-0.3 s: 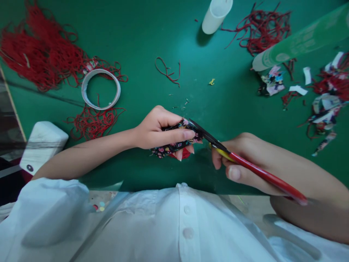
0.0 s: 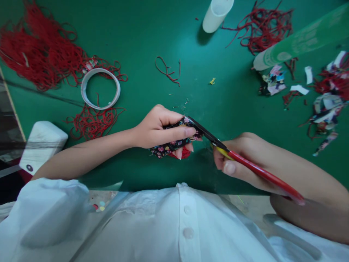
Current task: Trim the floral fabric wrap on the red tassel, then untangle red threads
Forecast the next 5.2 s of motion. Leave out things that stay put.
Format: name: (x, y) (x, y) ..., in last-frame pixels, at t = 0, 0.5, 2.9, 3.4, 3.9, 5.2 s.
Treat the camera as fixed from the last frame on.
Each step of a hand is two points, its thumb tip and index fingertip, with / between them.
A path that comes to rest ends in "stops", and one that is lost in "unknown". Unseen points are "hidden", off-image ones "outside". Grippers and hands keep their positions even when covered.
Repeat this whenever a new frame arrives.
left hand: (199, 135)/(197, 142) (200, 132)/(193, 142) (192, 119)/(192, 137) (192, 124)/(193, 141) (192, 124)/(192, 142) (189, 124)/(190, 139)

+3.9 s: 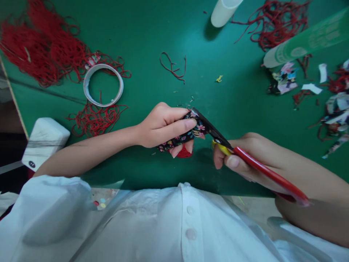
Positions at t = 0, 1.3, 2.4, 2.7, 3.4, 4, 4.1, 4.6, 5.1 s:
scissors with red and yellow handles: (226, 144) (224, 142) (255, 120) (249, 118) (246, 123) (337, 109) (344, 107) (292, 115) (257, 117)
black floral fabric wrap with red tassel: (183, 135) (184, 134) (186, 141) (186, 148) (192, 152) (204, 116) (207, 110) (201, 95) (177, 71)
left hand: (199, 123)/(197, 141) (196, 122)/(194, 139) (206, 132)/(202, 133) (206, 144)/(198, 136) (207, 143)/(206, 127) (169, 45)/(211, 107) (172, 67)/(210, 119) (197, 104)/(198, 109) (203, 94)/(203, 100)
right hand: (220, 162)/(225, 167) (222, 154)/(225, 172) (208, 137)/(221, 148) (201, 144)/(215, 145) (204, 146)/(225, 152) (241, 124)/(246, 132) (243, 120)/(250, 131) (220, 127)/(222, 133) (218, 133)/(216, 140)

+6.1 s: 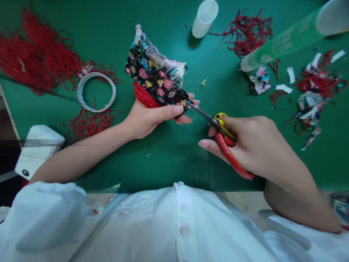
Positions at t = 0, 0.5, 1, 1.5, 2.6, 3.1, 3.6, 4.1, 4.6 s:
scissors with red and yellow handles: (217, 126) (217, 128) (220, 134) (219, 135) (218, 135) (217, 135) (215, 134) stops
left hand: (191, 104)/(189, 98) (193, 106)/(185, 101) (193, 107)/(183, 106) (194, 111)/(184, 110) (194, 109)/(182, 109) (193, 108)/(182, 110) (193, 107)/(180, 110) (191, 107)/(183, 109) (184, 98)/(183, 107)
right hand: (194, 139)/(225, 140) (194, 137)/(230, 145) (204, 144)/(219, 162) (210, 146)/(215, 166) (201, 150)/(221, 166) (200, 150)/(221, 164) (199, 150)/(221, 162) (197, 148)/(222, 160) (196, 146)/(225, 159)

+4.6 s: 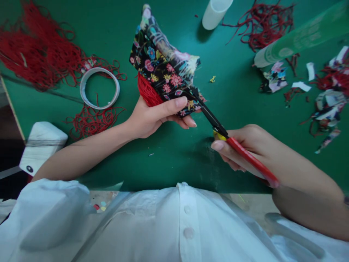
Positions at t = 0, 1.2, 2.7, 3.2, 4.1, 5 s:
scissors with red and yellow handles: (224, 133) (232, 135) (228, 138) (227, 138) stops
black floral fabric wrap with red tassel: (164, 71) (167, 71) (171, 81) (172, 81) stops
left hand: (195, 96)/(191, 106) (195, 95)/(189, 100) (194, 105)/(187, 63) (190, 108)/(184, 69) (191, 115)/(188, 93) (191, 117)/(191, 94)
right hand: (205, 147)/(234, 161) (221, 148)/(242, 160) (213, 155)/(245, 160) (209, 153)/(242, 159) (209, 152)/(240, 160) (214, 151)/(241, 168)

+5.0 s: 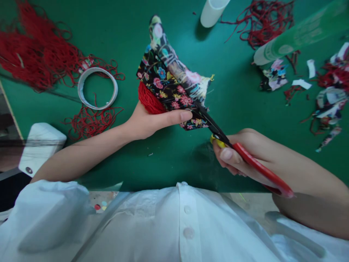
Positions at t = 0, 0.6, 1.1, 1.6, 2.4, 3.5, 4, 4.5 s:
black floral fabric wrap with red tassel: (172, 82) (171, 82) (170, 81) (168, 80) (177, 90) (175, 95) stops
left hand: (189, 117)/(189, 93) (190, 116)/(189, 96) (189, 117)/(188, 97) (188, 115)/(187, 98) (187, 107)/(192, 97) (188, 113)/(192, 105) (190, 115)/(200, 99) (192, 119)/(193, 109)
right hand: (213, 151)/(241, 167) (208, 159)/(239, 167) (209, 159)/(234, 170) (206, 158)/(239, 165) (204, 157)/(239, 159) (204, 155)/(231, 165) (206, 155)/(234, 171) (215, 156)/(235, 175)

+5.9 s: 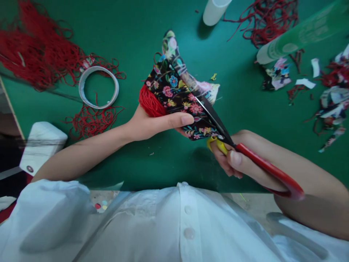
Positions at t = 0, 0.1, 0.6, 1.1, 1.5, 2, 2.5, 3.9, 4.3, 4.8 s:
scissors with red and yellow handles: (228, 140) (235, 137) (262, 116) (260, 118) (240, 130) (231, 136) (228, 137) (219, 138) stops
black floral fabric wrap with red tassel: (177, 94) (175, 89) (181, 98) (184, 97) (179, 87) (179, 91) (183, 96) (182, 100) stops
left hand: (195, 116)/(191, 103) (193, 109)/(191, 98) (204, 123)/(199, 104) (197, 100)/(190, 91) (174, 84)/(172, 83) (175, 88)/(176, 85) (190, 99)/(184, 97) (191, 101)/(179, 96) (192, 102)/(182, 101) (189, 105)/(184, 102)
right hand: (228, 156)/(233, 173) (231, 154)/(234, 171) (207, 127)/(210, 134) (204, 131)/(216, 138) (215, 146)/(241, 152) (208, 153)/(243, 157) (206, 158)/(242, 159) (203, 149)/(207, 163) (204, 149)/(210, 166) (208, 151)/(209, 167)

